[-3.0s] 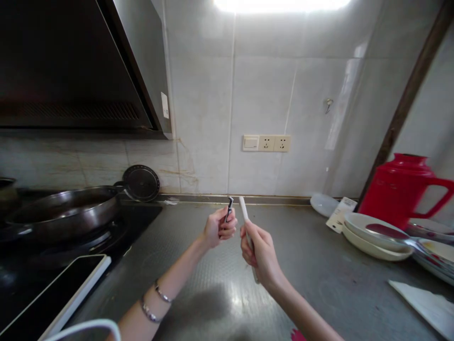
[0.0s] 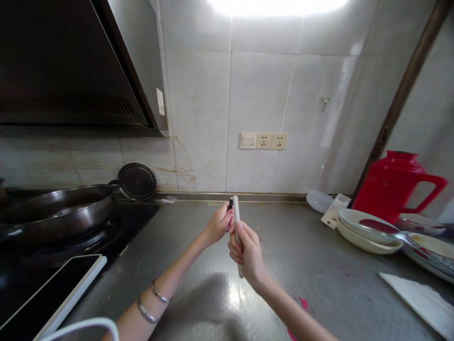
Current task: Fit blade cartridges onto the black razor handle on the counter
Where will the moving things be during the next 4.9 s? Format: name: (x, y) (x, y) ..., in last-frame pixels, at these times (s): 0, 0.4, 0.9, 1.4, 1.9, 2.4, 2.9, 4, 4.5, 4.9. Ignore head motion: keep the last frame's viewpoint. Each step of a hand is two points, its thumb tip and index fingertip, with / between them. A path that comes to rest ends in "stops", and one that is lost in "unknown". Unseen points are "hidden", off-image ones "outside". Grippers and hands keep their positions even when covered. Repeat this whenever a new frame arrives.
white toothbrush: (238, 235) (242, 233) (239, 233) (235, 238) (240, 234) (244, 228) (241, 230) (267, 206) (258, 205) (257, 219)
right hand: (236, 224)/(232, 236) (239, 223)/(234, 234) (238, 222)/(234, 234) (235, 225)/(232, 236) (240, 223)/(235, 233) (243, 220)/(238, 231) (241, 221)/(236, 232) (266, 210)/(255, 204) (258, 213)/(246, 206) (254, 220)/(241, 214)

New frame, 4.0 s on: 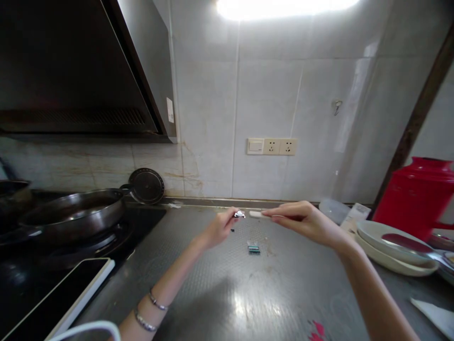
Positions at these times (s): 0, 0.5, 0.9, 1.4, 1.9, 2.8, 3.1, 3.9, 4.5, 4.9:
black and silver razor handle: (236, 218) (239, 220) (242, 223) (239, 221) (241, 221) (240, 233) stops
white toothbrush: (277, 216) (267, 215) (265, 230) (268, 221) (274, 215) (270, 209) stops
left hand: (238, 218)/(243, 218) (240, 222)/(247, 222) (238, 228)/(248, 227) (240, 222)/(245, 225) (242, 222)/(246, 227) (247, 221)/(243, 226) (250, 226)/(247, 230) (248, 223)/(245, 228) stops
right hand: (276, 221)/(264, 213) (266, 223)/(253, 215) (263, 231)/(249, 224) (265, 227)/(251, 221) (270, 224)/(257, 217) (265, 214)/(254, 206) (262, 211)/(252, 206) (259, 211)/(250, 206) stops

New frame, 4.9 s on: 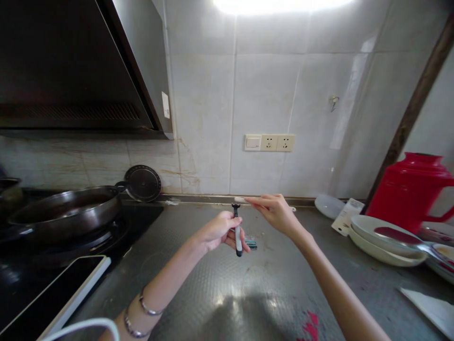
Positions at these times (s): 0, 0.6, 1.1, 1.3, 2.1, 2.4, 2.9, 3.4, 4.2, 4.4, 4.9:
black and silver razor handle: (238, 231) (238, 232) (238, 233) (239, 233) (238, 233) (239, 234) (238, 233) (232, 210) stops
white toothbrush: (265, 204) (268, 203) (264, 204) (264, 204) (264, 205) (265, 205) (272, 201) (257, 229) (251, 246) stops
left hand: (243, 219)/(241, 226) (245, 221)/(243, 227) (245, 222)/(242, 227) (245, 222)/(243, 227) (244, 222)/(242, 228) (247, 221)/(243, 228) (245, 221)/(242, 226) (237, 213)/(237, 217) (238, 215)/(239, 218) (238, 214)/(240, 217) (238, 211)/(240, 216)
right hand: (253, 205)/(245, 200) (254, 204)/(246, 199) (254, 206)/(245, 201) (254, 207)/(245, 203) (255, 207)/(246, 202) (258, 206)/(249, 201) (264, 201)/(254, 195) (252, 214)/(248, 217) (248, 231)/(242, 240) (248, 230)/(243, 240) (250, 239)/(242, 245)

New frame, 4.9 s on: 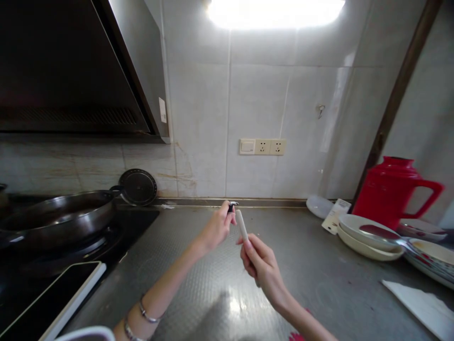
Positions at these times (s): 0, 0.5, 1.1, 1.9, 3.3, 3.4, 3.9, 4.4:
black and silver razor handle: (231, 209) (234, 220) (238, 226) (238, 229) (237, 237) (236, 234) (235, 232) (230, 225)
white toothbrush: (248, 246) (268, 237) (270, 237) (267, 228) (262, 211) (258, 214) (263, 212) (264, 209)
left hand: (234, 213)/(236, 217) (233, 219)/(242, 221) (237, 224)/(246, 230) (239, 229)/(251, 230) (244, 224)/(242, 226) (243, 224)/(243, 225) (242, 223)/(239, 224) (237, 216)/(233, 218)
right hand: (246, 238)/(239, 245) (265, 237)/(253, 226) (265, 238)/(272, 251) (262, 235)/(271, 246) (257, 214)/(248, 207) (255, 215)/(246, 208) (258, 213)/(249, 206) (262, 214)/(250, 205)

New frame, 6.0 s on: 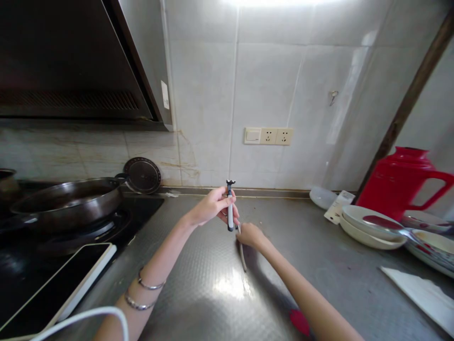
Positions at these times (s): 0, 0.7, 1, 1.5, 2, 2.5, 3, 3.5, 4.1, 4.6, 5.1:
black and silver razor handle: (230, 207) (234, 210) (235, 211) (235, 211) (233, 207) (233, 206) (234, 203) (233, 202) (228, 196) (240, 205) (241, 208)
black and green blade cartridge: hidden (250, 231) (250, 231) (251, 231) (252, 204) (252, 199) (248, 201) (247, 201) (244, 189) stops
left hand: (239, 199)/(235, 200) (243, 204)/(239, 205) (244, 204)/(239, 206) (243, 205)/(239, 206) (241, 199)/(237, 199) (241, 200)/(237, 200) (242, 198)/(238, 196) (242, 199)/(237, 196) (235, 191)/(233, 186) (252, 211)/(241, 208) (254, 212)/(244, 208)
right hand: (240, 234)/(240, 234) (254, 229)/(252, 232) (254, 230)/(250, 232) (253, 230)/(251, 232) (255, 207)/(253, 207) (253, 204)/(251, 201) (250, 205)/(245, 201) (251, 205)/(244, 201) (253, 195)/(248, 190) stops

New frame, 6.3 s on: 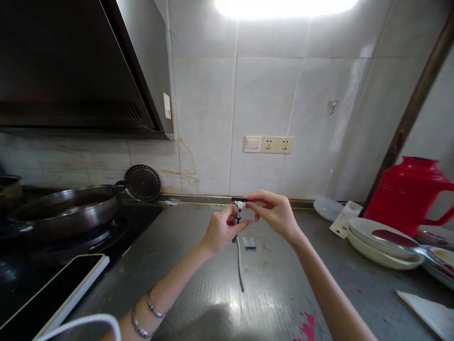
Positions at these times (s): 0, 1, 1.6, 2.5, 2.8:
black and silver razor handle: (237, 220) (239, 221) (238, 220) (229, 213) (229, 215)
black and green blade cartridge: (239, 199) (241, 201) (241, 198) (223, 189) (226, 191)
left hand: (249, 223)/(240, 221) (250, 219)/(238, 225) (250, 217)/(238, 221) (229, 197)/(238, 203) (231, 201)/(241, 210)
right hand: (249, 205)/(245, 202) (251, 206)/(247, 203) (250, 205)/(244, 201) (233, 223)/(233, 229) (227, 224)/(233, 233)

